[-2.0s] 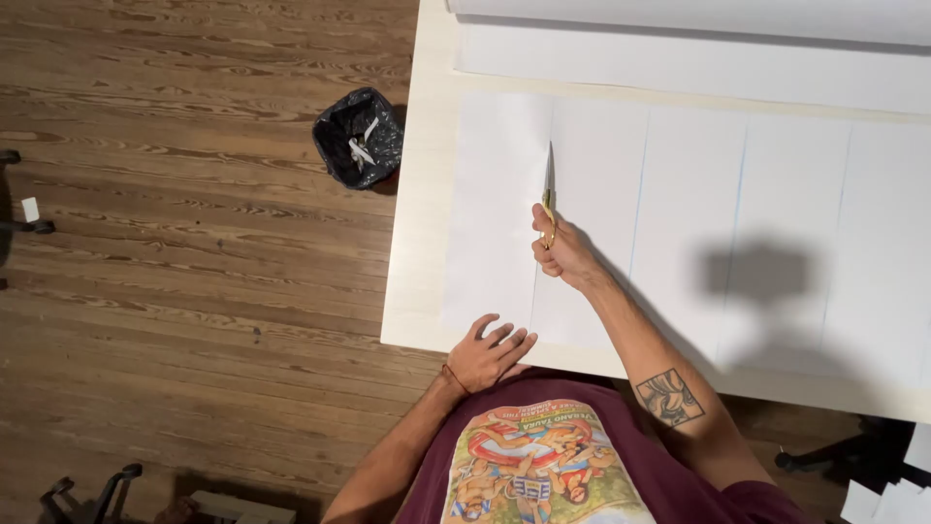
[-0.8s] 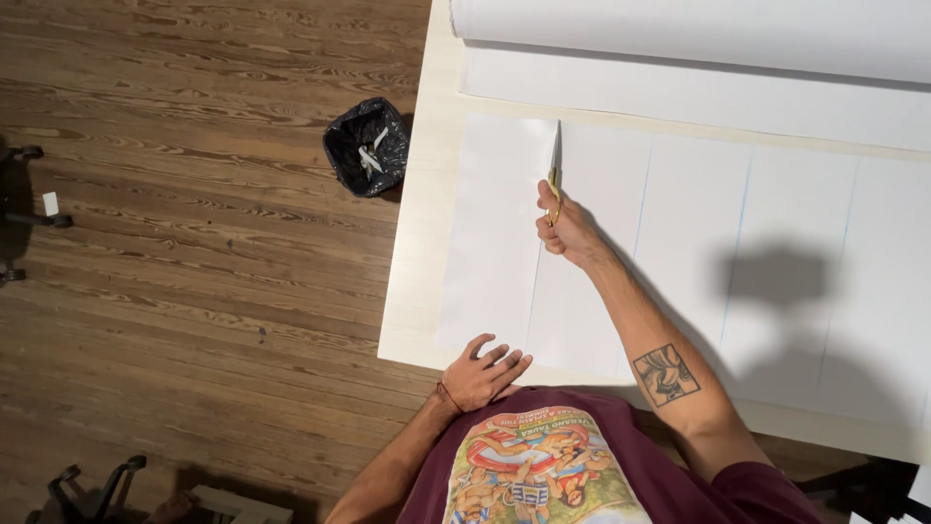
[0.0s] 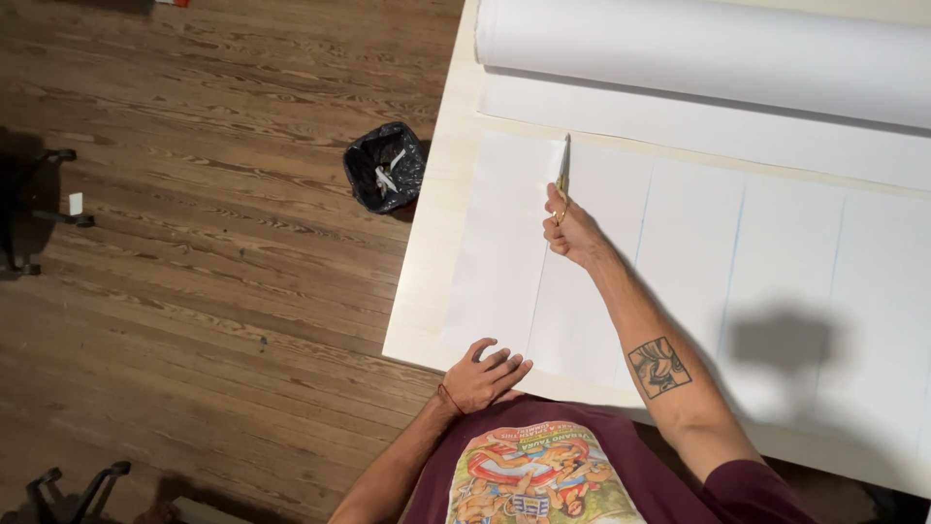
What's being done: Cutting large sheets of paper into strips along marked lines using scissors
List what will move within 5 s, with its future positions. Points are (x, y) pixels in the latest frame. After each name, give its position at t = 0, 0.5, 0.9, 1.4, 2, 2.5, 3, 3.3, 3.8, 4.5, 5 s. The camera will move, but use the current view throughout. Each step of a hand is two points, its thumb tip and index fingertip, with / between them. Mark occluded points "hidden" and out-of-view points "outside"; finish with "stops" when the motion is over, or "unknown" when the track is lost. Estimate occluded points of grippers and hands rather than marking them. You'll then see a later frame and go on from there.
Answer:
gold-handled scissors: (563, 183) (564, 178) (565, 219) (607, 415) (617, 417) (604, 412) (605, 416) (607, 414) (611, 404) (614, 390) (620, 378)
white paper strip: (505, 242) (505, 242) (480, 246) (481, 236) (465, 232) stops
white paper strip: hidden hidden hidden (593, 279) (593, 279) (593, 279) (593, 279) (593, 279) (593, 279) (593, 262) (591, 260)
left hand: (526, 389)/(530, 366) (526, 387)/(531, 365) (528, 385)/(528, 356) (523, 384)/(523, 350) (602, 379)/(606, 374) (612, 389)/(614, 382) (610, 392)/(613, 383) (609, 393)/(612, 384) (609, 393)/(612, 385) (606, 394)/(608, 384) (604, 388)/(598, 385)
right hand: (551, 179)/(553, 208) (553, 171)/(554, 204) (576, 216)/(556, 243) (614, 430)/(593, 445) (610, 434)/(593, 464) (597, 434)/(575, 442) (593, 437)/(578, 442) (597, 434)/(582, 443) (602, 422)/(586, 433) (603, 403)/(585, 408) (614, 385)/(594, 400)

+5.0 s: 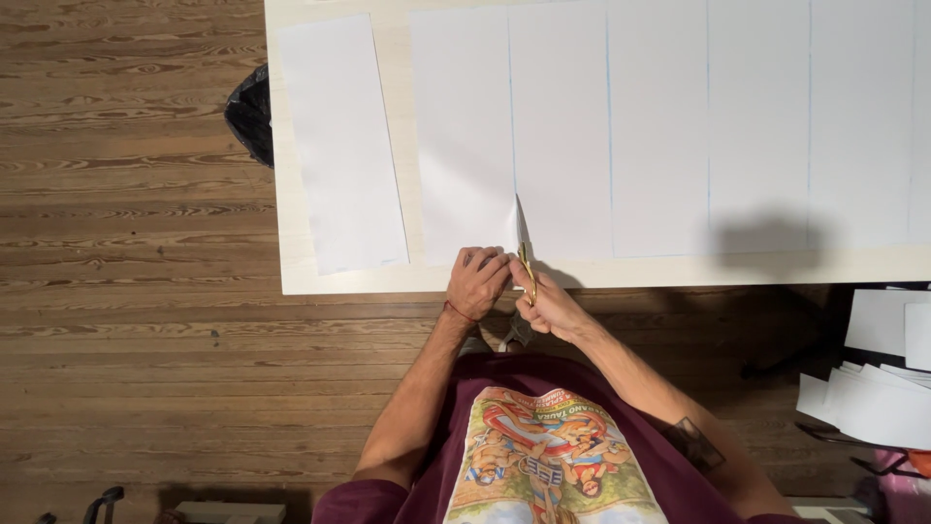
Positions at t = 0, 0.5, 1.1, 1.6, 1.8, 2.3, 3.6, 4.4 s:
gold-handled scissors: (522, 250) (519, 242) (521, 238) (521, 239) (520, 239) (519, 225) (520, 190) (519, 173)
left hand: (512, 267)/(510, 267) (518, 278)/(511, 261) (521, 285)/(521, 251) (526, 291)/(521, 254) (524, 291)/(522, 255) (521, 285)/(520, 257) (522, 285)/(521, 255) (522, 285)/(525, 251)
right hand: (513, 257)/(505, 281) (512, 251)/(512, 282) (518, 245)/(510, 274) (508, 247)/(496, 275) (507, 246)/(497, 272) (509, 233)/(497, 265) (510, 194)/(501, 228) (508, 181)/(502, 211)

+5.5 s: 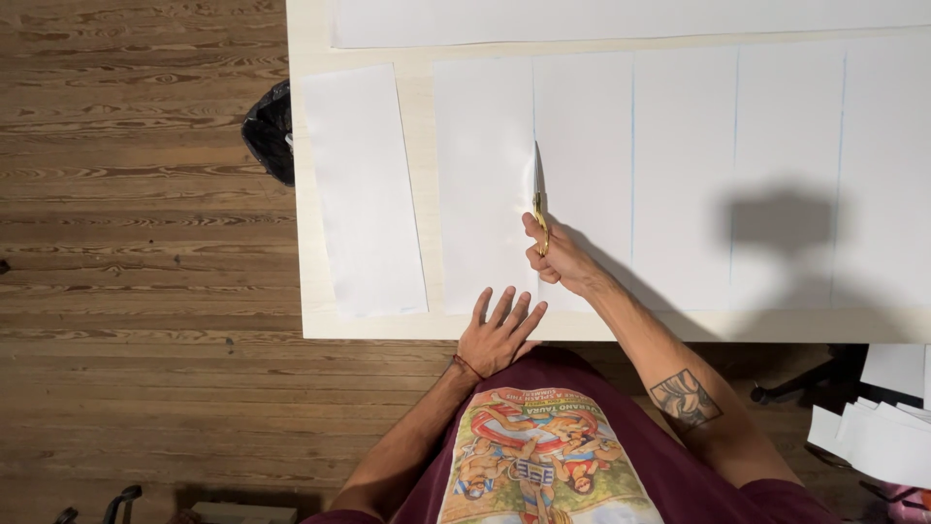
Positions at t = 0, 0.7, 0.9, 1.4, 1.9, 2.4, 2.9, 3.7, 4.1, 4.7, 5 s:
gold-handled scissors: (538, 199) (540, 173) (538, 167) (537, 150) (534, 129) (533, 109) (533, 93) (639, 202) (651, 218) (635, 329) (638, 357)
white paper strip: (486, 183) (486, 183) (486, 183) (486, 183) (486, 183) (486, 183) (486, 183) (478, 205) (375, 208) (371, 197) (371, 197)
left hand: (543, 339)/(548, 306) (544, 339)/(547, 305) (543, 339)/(547, 305) (541, 339)/(545, 304) (544, 339)/(544, 303) (543, 340)/(543, 304) (544, 340)/(543, 304) (469, 314)/(470, 309) (405, 313)/(414, 297) (458, 323)/(480, 305) (591, 311)/(597, 304)
right hand: (526, 208)/(526, 233) (526, 178)/(530, 204) (527, 174)/(530, 200) (523, 156)/(529, 184) (518, 141)/(523, 167) (517, 115)/(525, 146) (516, 95)/(531, 129) (659, 208)/(629, 233) (674, 223)/(643, 246) (647, 344)/(621, 362) (644, 374)/(624, 390)

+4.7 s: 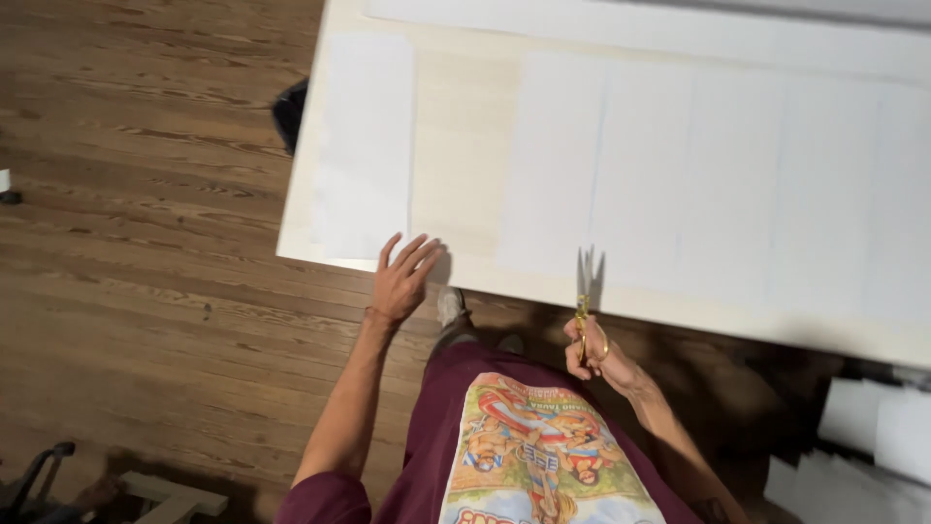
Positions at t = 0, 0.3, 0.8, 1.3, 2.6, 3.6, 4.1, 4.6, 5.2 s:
gold-handled scissors: (583, 304) (585, 337) (576, 318) (574, 316) (574, 304) (579, 284) (580, 270) (580, 264) (584, 255)
left hand: (421, 266)/(443, 252) (545, 280)/(551, 273) (580, 278)/(575, 278) (577, 278)/(573, 279) (574, 279)/(574, 278) (572, 283)/(571, 282) (571, 282)/(567, 283) (569, 284)/(562, 282) (573, 301)/(570, 282)
right hand: (591, 316)/(567, 337) (587, 350)/(569, 371) (566, 333)/(543, 353) (564, 330)/(549, 340) (569, 314)/(550, 335) (571, 292)/(557, 316) (572, 276)/(558, 300) (576, 271)/(564, 298) (578, 257)/(559, 290)

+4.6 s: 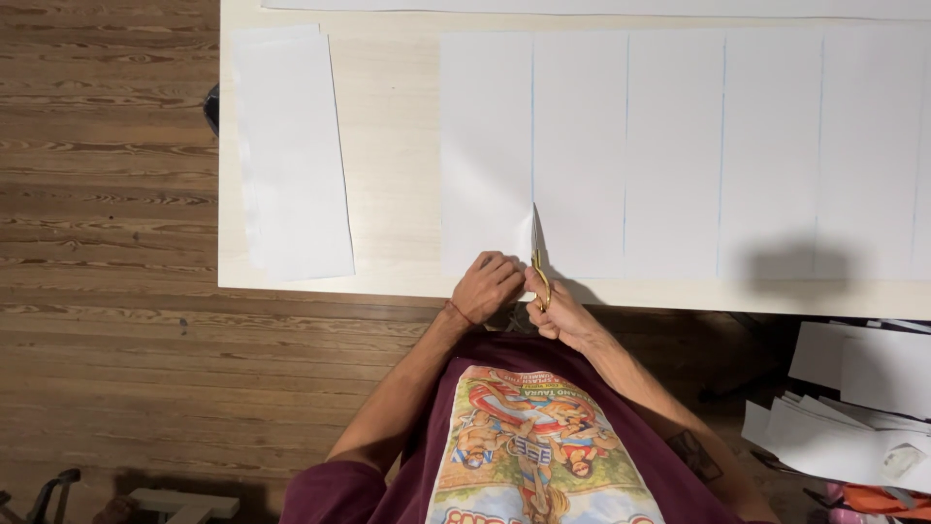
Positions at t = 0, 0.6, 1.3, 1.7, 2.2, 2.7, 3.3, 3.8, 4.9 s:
gold-handled scissors: (535, 258) (536, 252) (537, 230) (537, 214) (537, 197) (538, 180) (535, 159) (536, 140) (536, 92)
left hand: (526, 279)/(520, 277) (531, 297)/(528, 276) stops
right hand: (531, 266)/(523, 293) (528, 256)/(514, 289) (529, 237)/(518, 264) (530, 220)/(519, 247) (527, 203)/(520, 228) (526, 189)/(523, 213) (526, 164)/(524, 190) (522, 143)/(523, 169) (524, 97)/(528, 126)

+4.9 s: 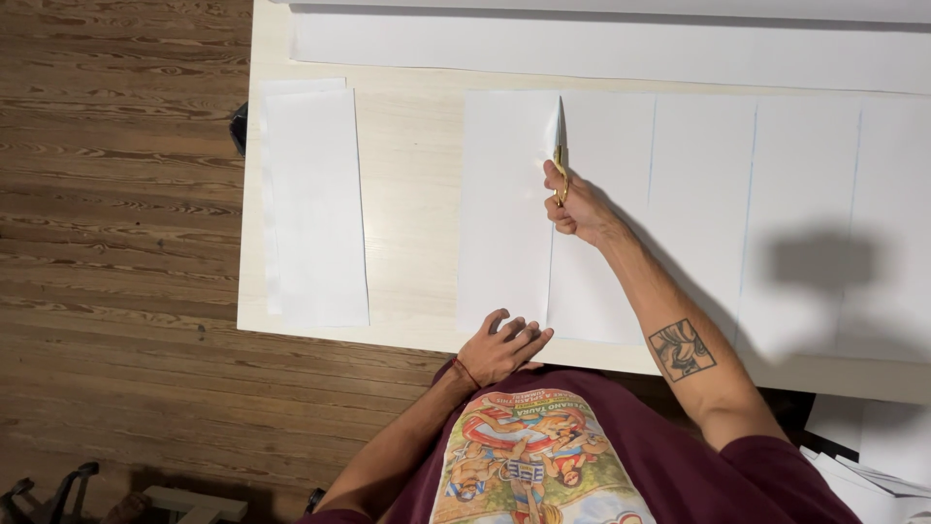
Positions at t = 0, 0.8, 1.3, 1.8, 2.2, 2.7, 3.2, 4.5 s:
gold-handled scissors: (560, 153) (560, 133) (575, 182) (609, 247) (564, 252) (560, 290) (666, 375) (629, 373)
white paper strip: (508, 211) (508, 211) (497, 224) (420, 198) (330, 204) (318, 214) stops
left hand: (547, 362)/(548, 333) (545, 363)/(549, 333) (491, 347)/(504, 327) (375, 299)/(381, 288) (338, 311)/(345, 297) (398, 337)/(396, 311) (615, 341)/(618, 333) (633, 350)/(633, 342)
right hand: (548, 158)/(550, 184) (551, 126)/(553, 163) (589, 186)/(573, 212) (625, 253)/(609, 277) (578, 256)/(565, 282) (576, 299)/(554, 321) (666, 402)/(642, 414) (625, 396)/(616, 413)

